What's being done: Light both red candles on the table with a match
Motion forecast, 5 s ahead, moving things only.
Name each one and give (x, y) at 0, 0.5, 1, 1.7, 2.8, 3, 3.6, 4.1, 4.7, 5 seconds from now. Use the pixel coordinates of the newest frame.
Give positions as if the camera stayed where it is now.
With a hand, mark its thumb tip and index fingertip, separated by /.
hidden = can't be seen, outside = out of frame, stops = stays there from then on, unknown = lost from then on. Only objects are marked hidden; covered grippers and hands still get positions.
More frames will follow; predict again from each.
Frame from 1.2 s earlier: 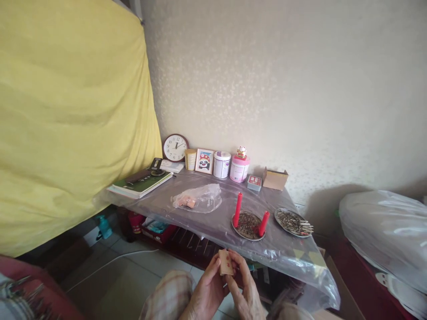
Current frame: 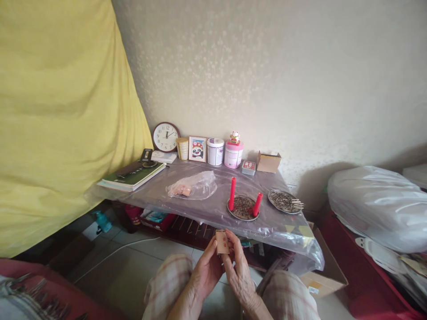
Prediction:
small brown matchbox: (222, 243) (226, 254) (228, 259) (229, 259) (227, 266) (227, 266) (225, 263) (225, 264) (224, 258) (222, 255)
left hand: (217, 239)/(224, 235) (222, 246)/(229, 245) (224, 251)/(232, 249) (224, 251)/(233, 252) (225, 255)/(232, 261) (225, 255)/(232, 259) (222, 253)/(232, 248) (222, 256)/(233, 245) (219, 253)/(227, 239) (217, 251)/(222, 236)
right hand: (225, 251)/(225, 232) (235, 241)/(232, 243) (236, 244)/(236, 250) (238, 242)/(238, 247) (236, 255)/(231, 258) (235, 255)/(233, 261) (236, 249)/(234, 248) (242, 247)/(244, 252) (242, 244)/(243, 242) (227, 263)/(229, 240)

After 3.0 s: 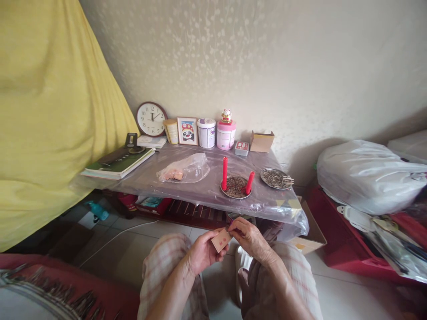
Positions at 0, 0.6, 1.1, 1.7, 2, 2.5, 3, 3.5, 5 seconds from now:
small brown matchbox: (222, 239) (220, 237) (220, 238) (218, 233) (216, 230) (216, 230) (216, 231) (217, 227) (220, 225)
left hand: (220, 231)/(227, 234) (217, 229)/(227, 224) (216, 231)/(227, 221) (214, 230)/(221, 216) (212, 227)/(216, 214) (211, 229)/(218, 211) (211, 228)/(218, 217) (213, 223)/(217, 218) (217, 229)/(218, 217)
right hand: (229, 229)/(228, 235) (230, 225)/(229, 224) (235, 222)/(237, 227) (235, 219)/(236, 217) (221, 237)/(223, 217) (219, 245)/(220, 214) (220, 242)/(220, 216) (220, 235)/(221, 215) (223, 232)/(224, 217)

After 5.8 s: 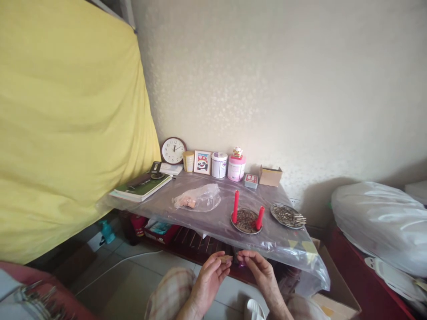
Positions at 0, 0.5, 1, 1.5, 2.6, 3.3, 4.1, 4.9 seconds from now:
small brown matchbox: (225, 259) (229, 252) (229, 257) (229, 251) (231, 248) stops
wooden matchstick: (236, 256) (246, 247) (235, 252) (237, 248) (237, 246) (237, 245) (245, 237) (245, 240)
left hand: (219, 257)/(222, 253) (222, 252)/(225, 249) (226, 257)/(227, 252) (228, 252)/(230, 248) (228, 248)/(231, 246) (227, 247)/(229, 246) (226, 245)/(227, 243) (227, 243)/(229, 241)
right hand: (245, 258)/(241, 254) (259, 248)/(257, 243) (242, 259)/(236, 254) (244, 254)/(239, 253) (245, 251)/(240, 252) (246, 251)/(240, 250) (252, 240)/(251, 240) (249, 239)/(247, 243)

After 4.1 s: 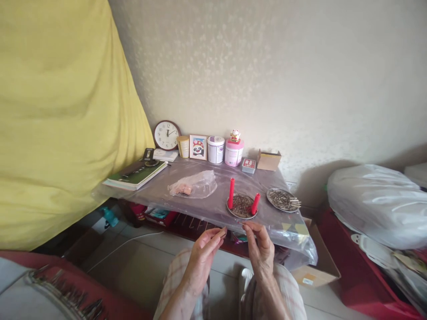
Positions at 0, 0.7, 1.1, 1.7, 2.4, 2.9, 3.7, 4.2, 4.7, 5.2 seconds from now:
small brown matchbox: (222, 233) (223, 234) (222, 234) (205, 237) (208, 243) stops
wooden matchstick: (239, 225) (239, 228) (244, 221) (246, 216) (246, 212) (245, 208) (242, 195) (239, 184) (239, 181) (238, 181)
left hand: (219, 234)/(221, 231) (220, 234)/(223, 229) (219, 235)/(222, 232) (201, 238)/(202, 233) (199, 246)/(205, 239) stops
right hand: (246, 228)/(245, 228) (243, 226)/(241, 229) (250, 222)/(248, 226) (250, 219)/(248, 223) (252, 213)/(250, 218) (253, 209)/(253, 213) (248, 195)/(250, 200) (245, 185)/(247, 190) (243, 181)/(245, 186) (242, 179)/(243, 185)

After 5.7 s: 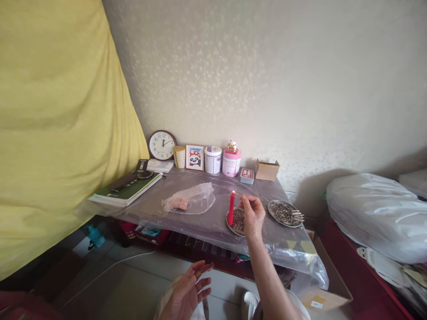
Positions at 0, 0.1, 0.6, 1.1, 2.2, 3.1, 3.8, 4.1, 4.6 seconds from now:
wooden matchstick: (238, 195) (238, 195) (238, 194) (243, 193) (271, 211) (267, 212) (267, 212) (269, 212) (310, 204)
right hand: (243, 194)/(244, 199) (243, 194)/(244, 199) (243, 194)/(244, 199) (249, 195)/(253, 199) (278, 213)/(278, 217) (273, 213)/(273, 217) (273, 213)/(273, 217) (275, 212)/(274, 218) (318, 201)/(322, 209)

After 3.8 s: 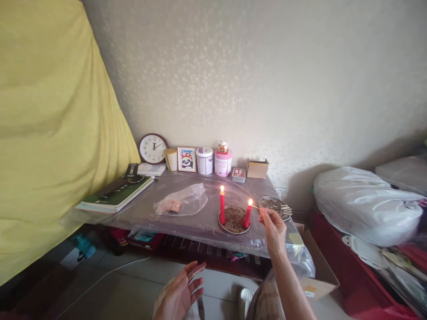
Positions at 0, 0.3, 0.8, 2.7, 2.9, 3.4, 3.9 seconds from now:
small brown matchbox: (198, 268) (199, 267) (200, 268) hidden (204, 263) (208, 268) (211, 271)
wooden matchstick: (255, 207) (257, 207) (294, 197) hidden hidden hidden hidden
right hand: (260, 208)/(261, 212) (262, 206)/(262, 212) (300, 194)/(305, 201) (287, 209)/(281, 216) (240, 250)/(235, 265) (216, 263)/(212, 267) (211, 279)/(210, 267)

